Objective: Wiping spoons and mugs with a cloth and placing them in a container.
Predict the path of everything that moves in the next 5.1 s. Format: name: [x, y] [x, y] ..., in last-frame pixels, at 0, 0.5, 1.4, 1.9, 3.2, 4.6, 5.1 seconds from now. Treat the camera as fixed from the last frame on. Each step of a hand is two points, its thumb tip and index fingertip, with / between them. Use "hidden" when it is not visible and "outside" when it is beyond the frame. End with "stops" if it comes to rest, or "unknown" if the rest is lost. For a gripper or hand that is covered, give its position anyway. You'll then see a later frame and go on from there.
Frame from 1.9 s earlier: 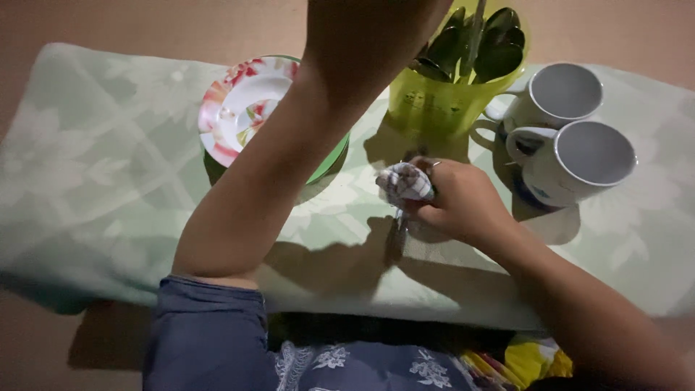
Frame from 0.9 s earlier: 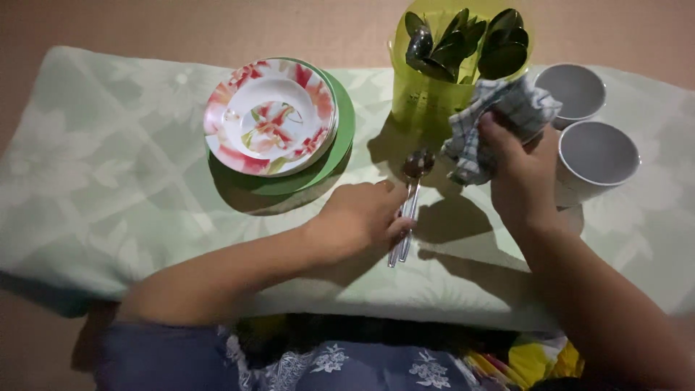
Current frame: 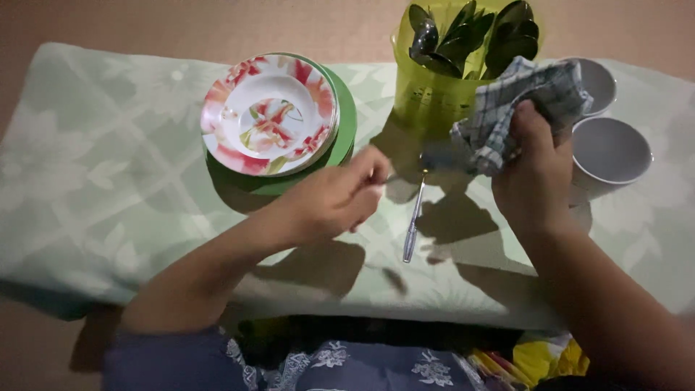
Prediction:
checkered cloth: [519, 109] [432, 150] [473, 138] [485, 131] [440, 166] [401, 208] [407, 204]
metal spoon: [395, 174] [410, 161] [422, 188] [422, 186] [431, 152] [322, 33] hidden
left hand: [376, 196]/[377, 183] [402, 193]/[402, 183] [415, 213]/[422, 217] [415, 214]/[421, 221] [411, 204]/[403, 236] outside unknown
right hand: [524, 109]/[522, 89] [447, 149]/[426, 136] [464, 144]/[454, 128] [463, 133]/[478, 121] [436, 167]/[428, 164] [408, 228]/[405, 205] [417, 221]/[418, 202]

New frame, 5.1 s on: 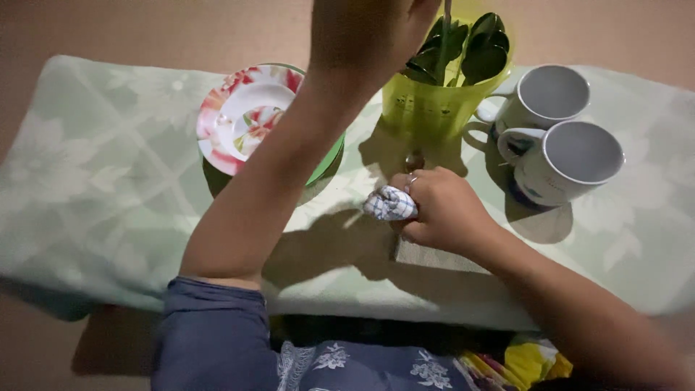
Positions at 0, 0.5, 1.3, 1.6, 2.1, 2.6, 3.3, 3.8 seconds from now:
checkered cloth: [390, 204] [427, 175] [464, 133] [493, 123] [492, 106] [422, 155] [435, 145] [477, 147]
metal spoon: [399, 235] [399, 235] [379, 186] [384, 187] [380, 153] [396, 192] [398, 182] [413, 196]
right hand: [400, 220]/[400, 202] [419, 199]/[416, 174] [458, 144]/[453, 129] [503, 146]/[515, 97] [537, 100]/[505, 77] [417, 168]/[409, 154] [421, 159]/[416, 147] [468, 148]/[463, 147]

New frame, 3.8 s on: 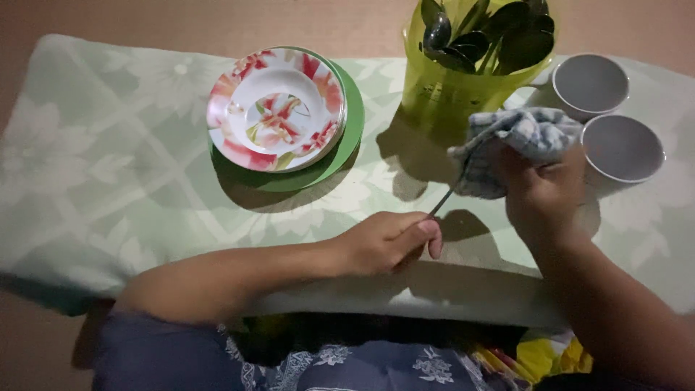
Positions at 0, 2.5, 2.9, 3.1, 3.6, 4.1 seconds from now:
checkered cloth: [510, 143] [382, 206] [382, 210] [382, 211] [415, 292] [422, 291]
right hand: [501, 145]/[494, 143] [391, 227]/[395, 209] [397, 233]/[408, 220] [398, 233]/[404, 219] [415, 262]/[393, 235] [416, 257]/[401, 234]

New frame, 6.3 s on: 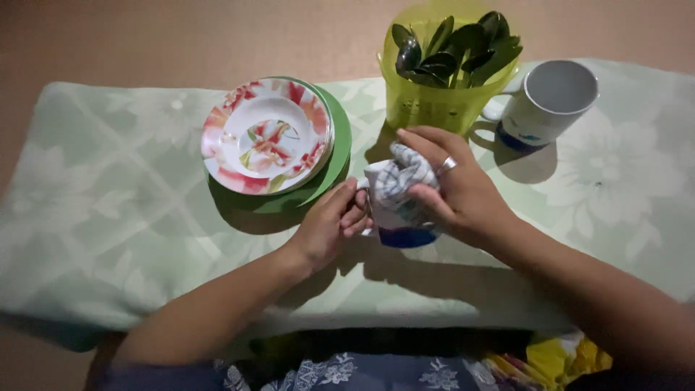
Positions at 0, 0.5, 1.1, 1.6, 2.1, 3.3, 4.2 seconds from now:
checkered cloth: [404, 182] [425, 191] [449, 245] [400, 210] [393, 194] [397, 202] [448, 162]
left hand: [349, 180]/[359, 202] [358, 181]/[365, 205] [357, 178]/[363, 203] [352, 178]/[364, 196] [353, 177]/[360, 199] [370, 204]/[381, 223] [380, 200]/[385, 204]
right hand: [405, 196]/[398, 140] [421, 208]/[414, 125] [450, 254]/[471, 210] [407, 195]/[421, 162] [401, 207]/[388, 158] [395, 198]/[395, 173] [460, 116]/[436, 131]

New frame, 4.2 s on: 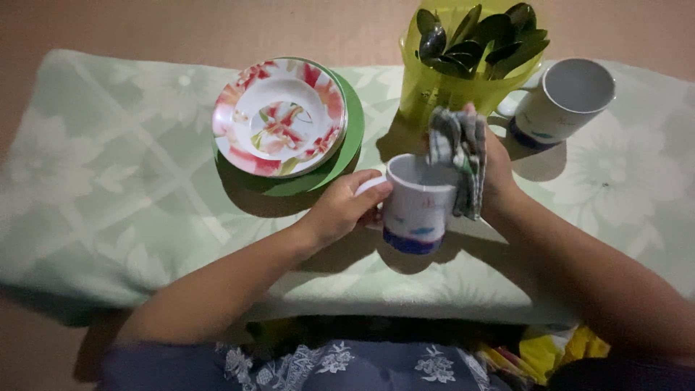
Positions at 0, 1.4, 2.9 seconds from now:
checkered cloth: [458, 157] [456, 149] [431, 178]
white mug with blue base: [418, 204] [402, 164] [416, 231]
left hand: [390, 192]/[393, 196] [351, 153]/[367, 168] [371, 213]/[361, 217]
right hand: [473, 111]/[448, 125] [470, 121]/[430, 126] [429, 192]/[422, 200]

